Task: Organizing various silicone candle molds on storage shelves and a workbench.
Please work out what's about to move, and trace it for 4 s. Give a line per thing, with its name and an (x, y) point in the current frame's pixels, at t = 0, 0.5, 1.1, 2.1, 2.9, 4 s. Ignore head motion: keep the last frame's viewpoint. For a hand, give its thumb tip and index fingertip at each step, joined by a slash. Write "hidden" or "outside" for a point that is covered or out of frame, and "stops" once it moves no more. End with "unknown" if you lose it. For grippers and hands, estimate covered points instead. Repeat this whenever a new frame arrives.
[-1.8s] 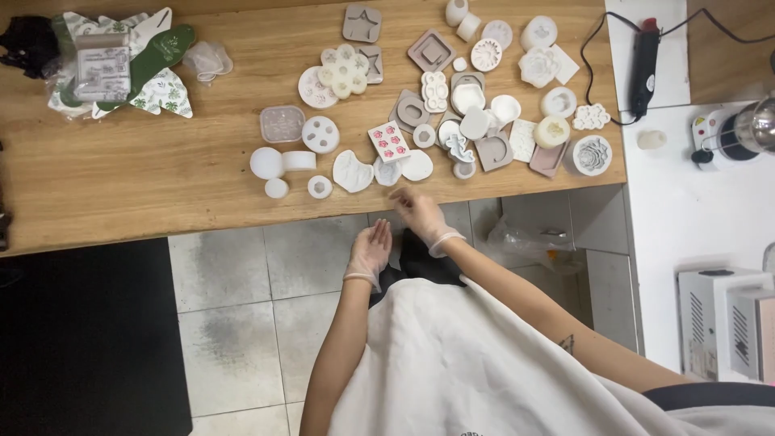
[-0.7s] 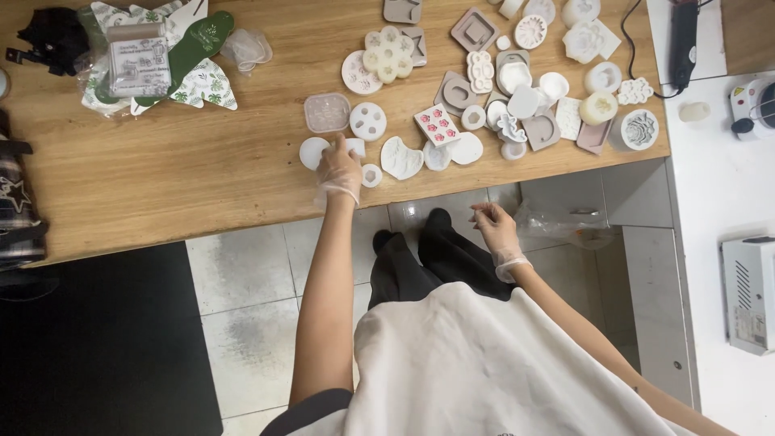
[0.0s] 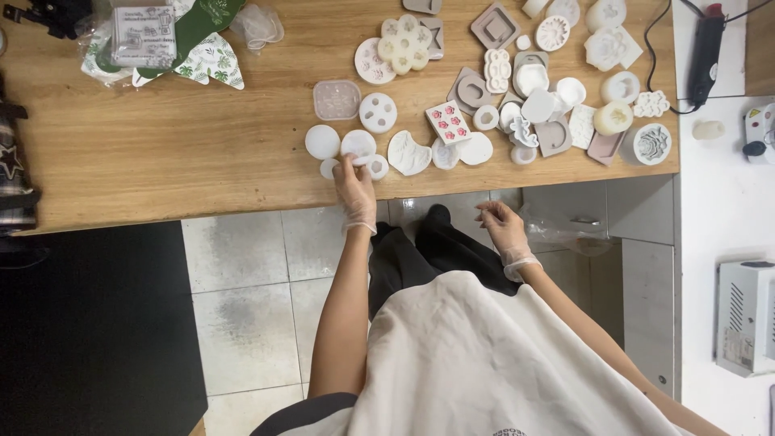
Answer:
wide translucent cylindrical mold: (358, 147) (439, 172) (501, 201) (490, 187) (590, 122) hidden
round white mold with center cavity: (322, 142) (322, 142) (316, 140) (347, 143) (328, 139) (328, 139)
left hand: (365, 166)/(355, 154) (441, 193)/(431, 185) (335, 147)/(306, 123) (336, 139)/(352, 135) (293, 140)/(280, 140) (320, 61)/(278, 64)
right hand: (483, 212)/(478, 207) (465, 182)/(445, 175) (505, 198)/(490, 196) (496, 182)/(481, 179) (604, 133)/(611, 95) unknown

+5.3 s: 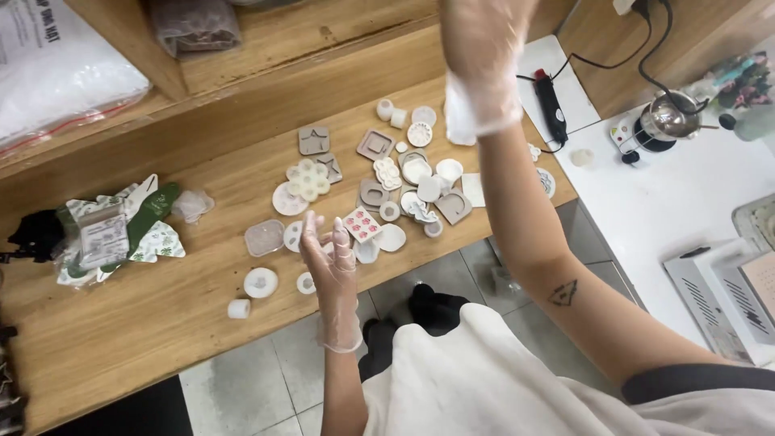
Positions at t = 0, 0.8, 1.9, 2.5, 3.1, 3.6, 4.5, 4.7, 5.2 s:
wavy-edged pale gray mold: (420, 211) (435, 200) (459, 179) outside outside hidden hidden hidden hidden
left hand: (343, 224)/(311, 210) (439, 251)/(443, 251) (443, 189)/(445, 179) (432, 156)/(412, 118) (423, 170)/(415, 133) (402, 207)/(401, 187) (422, 270)/(433, 270) (425, 266)/(434, 264) (467, 241)/(474, 240)

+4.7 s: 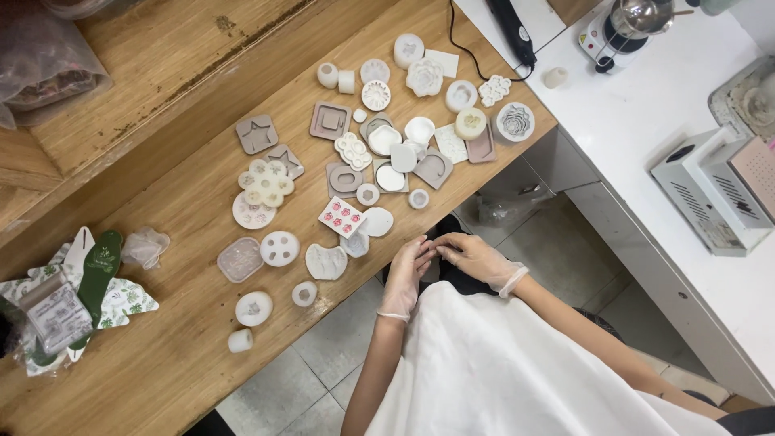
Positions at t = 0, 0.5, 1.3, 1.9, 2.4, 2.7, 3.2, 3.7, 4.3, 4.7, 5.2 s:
shallow white petal mold: (377, 222) (377, 222) (377, 222) (377, 222) (377, 222) (377, 222) (376, 218) (384, 214) (406, 215) (411, 217) (410, 207)
left hand: (415, 243)/(424, 236) (454, 205)/(459, 201) (489, 185)/(491, 181) (466, 216)/(467, 208) (447, 217)/(450, 207) (421, 236)/(423, 226) (381, 233)/(386, 229) (372, 230)/(381, 224) (368, 235)/(378, 222) (366, 254)/(373, 245) (390, 276)/(396, 267)
right hand: (441, 250)/(434, 246) (489, 198)/(477, 195) (503, 140)/(498, 121) (469, 133)/(471, 115) (467, 127)/(471, 111) (458, 130)/(464, 103) (383, 223)/(378, 197) (391, 213)/(385, 199) (418, 243)/(408, 239) (425, 239)/(415, 235) (367, 95)/(369, 54)

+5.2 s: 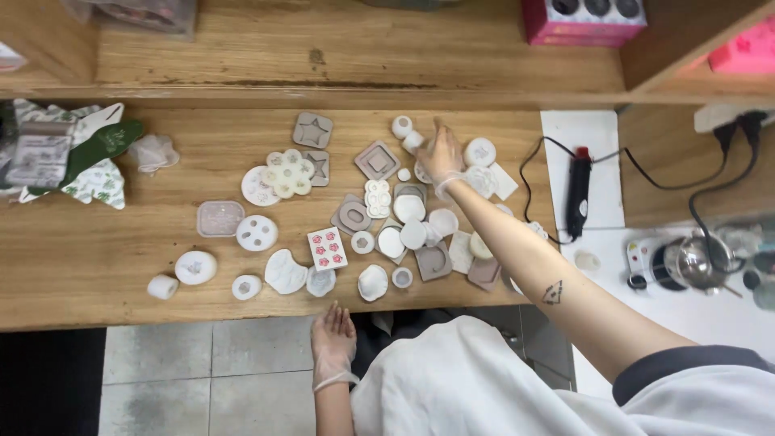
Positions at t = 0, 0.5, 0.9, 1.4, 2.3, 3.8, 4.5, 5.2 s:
white egg-shaped mold: (402, 126) (398, 132) (383, 204) (418, 228) (440, 216) (350, 271) (325, 281) hidden
small cream cylindrical mold: (413, 142) (409, 142) (409, 189) (476, 220) (506, 217) (445, 260) (453, 247) (455, 274)
left hand: (323, 309)/(335, 304) (342, 290)/(347, 283) (405, 221)/(361, 173) (448, 247)/(388, 172) (457, 224)/(430, 178) (362, 278)/(353, 261) (337, 292)/(323, 263) unknown
right hand: (414, 149)/(440, 118) (396, 145)/(398, 122) (404, 224)/(374, 195) (458, 243)/(491, 177) (541, 204)/(490, 200) (434, 267)/(451, 250) (449, 244)/(462, 226) unknown

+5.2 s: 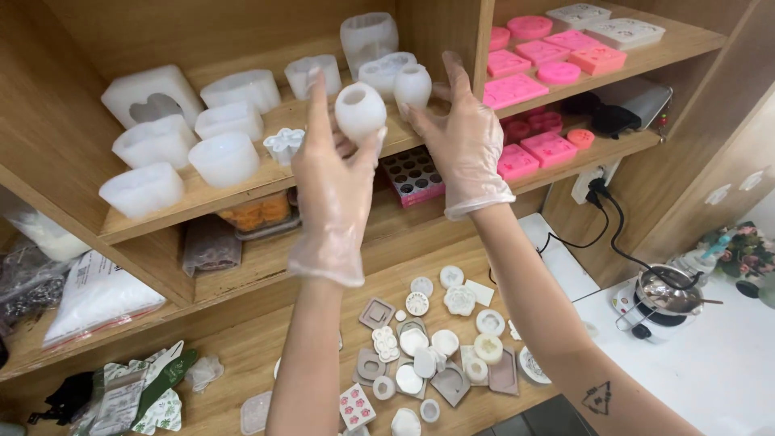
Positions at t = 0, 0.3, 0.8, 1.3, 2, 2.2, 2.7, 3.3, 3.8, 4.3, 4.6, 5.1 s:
white egg-shaped mold: (360, 110) (375, 85) (381, 94) (383, 95) (384, 99) (384, 98) (378, 98) (378, 98) (382, 98) (360, 49) (364, 72) (359, 74)
white tapered vase-shaped mold: (412, 88) (414, 81) (423, 83) (423, 83) (425, 88) (426, 87) (421, 85) (421, 85) (406, 69) (393, 55) (393, 60) (392, 68)
white heart-shaped bowl mold: (383, 74) (383, 74) (383, 74) (383, 74) (383, 74) (383, 74) (383, 74) (383, 74) (386, 63) (317, 84) (286, 89) (227, 217)
left hand: (381, 137)/(317, 75) (390, 105)/(339, 57) (397, 111)/(358, 65) (400, 113)/(355, 68) (403, 117)/(348, 67) (403, 118)/(345, 67) (410, 145)/(352, 93) (352, 196)/(333, 156) (361, 77)/(377, 55) (328, 73)/(314, 53) (287, 71)/(271, 55) (226, 220)/(221, 210)
right hand: (406, 112)/(455, 52) (402, 105)/(438, 54) (414, 105)/(443, 54) (415, 107)/(449, 52) (417, 111)/(459, 52) (418, 111)/(460, 51) (438, 126)/(480, 69) (453, 102)/(440, 74) (401, 112)/(384, 83) (382, 65)/(374, 29) (376, 87)/(368, 57) (381, 90)/(364, 56)

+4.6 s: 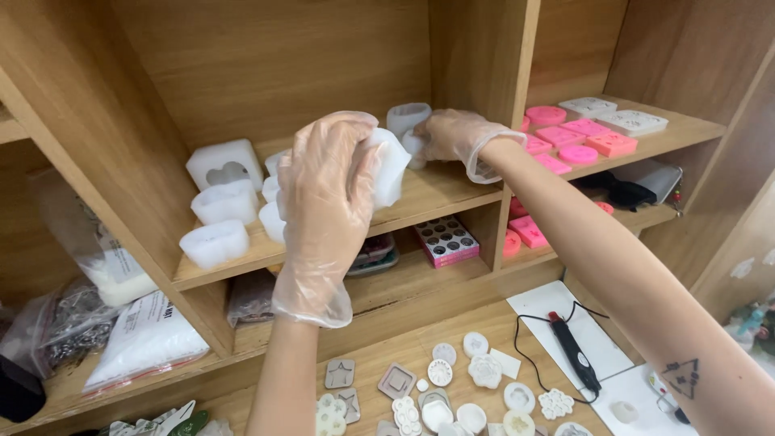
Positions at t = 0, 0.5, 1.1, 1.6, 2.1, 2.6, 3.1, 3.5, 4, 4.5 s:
white heart-shaped bowl mold: (385, 167) (340, 268) (340, 282) (344, 290) (418, 233) (449, 179) (448, 177) (456, 173) stops
left hand: (379, 152)/(368, 140) (327, 271)/(323, 262) (332, 285)/(324, 270) (337, 291)/(327, 277) (414, 226)/(411, 215) (453, 202)/(426, 161) (449, 198)/(423, 160) (455, 196)/(411, 151) (396, 248)/(369, 224) (384, 350)/(360, 325)
right hand: (423, 160)/(415, 135) (426, 162)/(411, 134) (418, 143)/(413, 138) (424, 142)/(416, 134) (461, 143)/(417, 135) (459, 141)/(425, 117) (460, 199)/(464, 168) (468, 197)/(473, 156) (465, 195)/(482, 151) (354, 217)/(369, 189)

